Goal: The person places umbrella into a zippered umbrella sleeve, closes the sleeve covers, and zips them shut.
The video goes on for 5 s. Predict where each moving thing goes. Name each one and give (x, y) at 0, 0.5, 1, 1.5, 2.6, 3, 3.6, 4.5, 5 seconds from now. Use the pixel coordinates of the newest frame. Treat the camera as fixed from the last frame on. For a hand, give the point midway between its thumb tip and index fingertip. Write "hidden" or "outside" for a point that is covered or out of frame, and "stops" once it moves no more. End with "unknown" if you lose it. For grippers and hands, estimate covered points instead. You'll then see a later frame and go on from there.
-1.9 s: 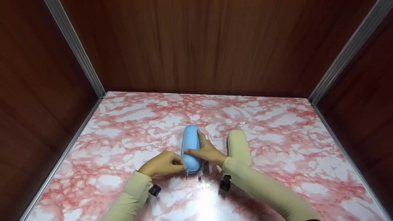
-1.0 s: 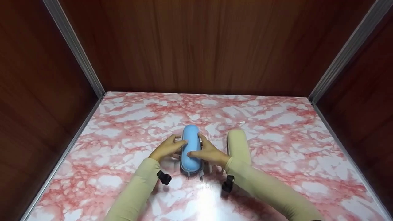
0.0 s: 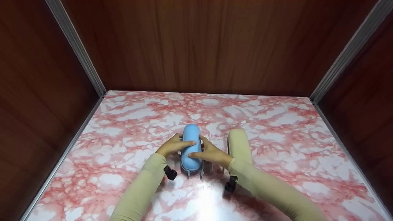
right hand: (197, 142) (199, 145) (200, 158) (199, 165) (191, 168) (193, 172) (193, 171) (199, 170) (201, 169)

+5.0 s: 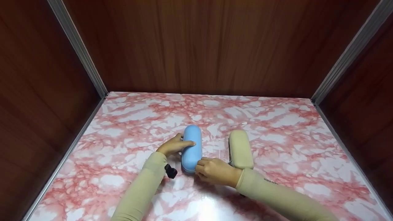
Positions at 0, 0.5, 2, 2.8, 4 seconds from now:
right hand: (202, 170) (202, 170) (209, 163) (209, 160) (208, 159)

